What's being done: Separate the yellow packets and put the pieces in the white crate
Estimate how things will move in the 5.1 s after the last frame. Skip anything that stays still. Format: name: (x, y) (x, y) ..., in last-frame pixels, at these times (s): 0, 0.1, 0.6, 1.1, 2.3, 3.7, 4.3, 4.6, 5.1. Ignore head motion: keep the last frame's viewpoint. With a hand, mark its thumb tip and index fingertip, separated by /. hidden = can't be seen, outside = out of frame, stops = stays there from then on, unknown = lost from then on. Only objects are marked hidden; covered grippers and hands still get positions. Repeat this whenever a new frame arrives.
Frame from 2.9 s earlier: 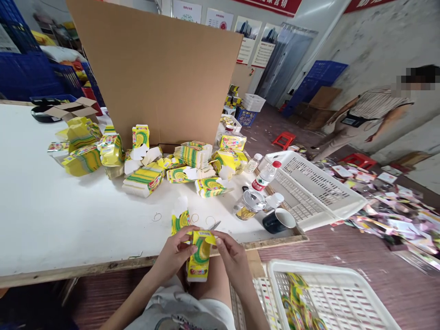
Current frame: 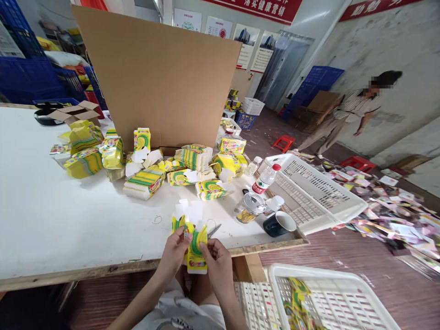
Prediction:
yellow lemon-print packet: (197, 247) (198, 248) (201, 271) (200, 265) (214, 280) hidden hidden hidden hidden
yellow lemon-print packet: (180, 221) (180, 221) (180, 221) (180, 221) (180, 221) (195, 244) (205, 251) (211, 260) (212, 276)
left hand: (195, 233)/(194, 227) (195, 236)/(189, 220) (200, 259)/(201, 231) (201, 256)/(205, 235) (219, 257)/(225, 251) (192, 235)/(201, 234) (200, 241)/(194, 228) (202, 250)/(203, 228) (204, 265)/(207, 238)
right hand: (202, 243)/(201, 244) (202, 243)/(204, 237) (211, 244)/(208, 249) (208, 248)/(208, 238) (225, 252)/(224, 257) (204, 241)/(201, 241) (207, 245)/(210, 244) (213, 247)/(215, 230) (214, 250)/(214, 255)

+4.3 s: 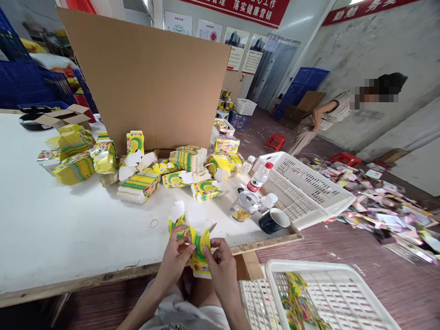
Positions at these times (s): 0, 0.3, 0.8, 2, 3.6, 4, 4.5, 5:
yellow lemon-print packet: (199, 251) (203, 260) (204, 275) (203, 265) hidden hidden hidden hidden
yellow lemon-print packet: (177, 223) (177, 223) (177, 223) (177, 223) (192, 236) (189, 238) (189, 238) (195, 236)
left hand: (197, 242)/(191, 229) (199, 251)/(199, 229) (201, 266)/(203, 238) (200, 256)/(204, 232) (180, 228)/(177, 217) (183, 234)/(190, 238) (183, 228)/(189, 233) (175, 229)/(173, 235)
right hand: (204, 246)/(207, 244) (209, 248)/(211, 230) (211, 250)/(210, 255) (209, 247)/(207, 234) (203, 237)/(200, 233) (200, 242)/(199, 239) (200, 241)/(198, 241) (204, 239)/(200, 238)

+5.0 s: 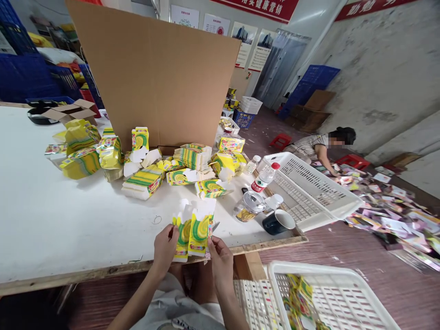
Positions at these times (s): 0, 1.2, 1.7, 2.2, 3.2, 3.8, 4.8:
yellow lemon-print packet: (200, 235) (201, 247) (205, 271) (205, 267) (293, 275) hidden hidden
yellow lemon-print packet: (181, 237) (183, 227) (183, 227) (183, 227) (186, 236) (189, 236) (208, 261)
black-handled scissors: (215, 227) (215, 227) (215, 227) (215, 227) (215, 227) (207, 235) (216, 235)
left hand: (179, 227)/(176, 233) (197, 240)/(192, 221) (203, 261)/(201, 235) (204, 258)/(209, 234) (190, 246)/(190, 227) (190, 248)/(188, 228) (202, 242)/(203, 237)
right hand: (208, 239)/(204, 237) (207, 244)/(211, 231) (216, 244)/(212, 241) (212, 249)/(211, 238) (274, 253)/(277, 251) (199, 240)/(202, 236) (205, 251)/(205, 253)

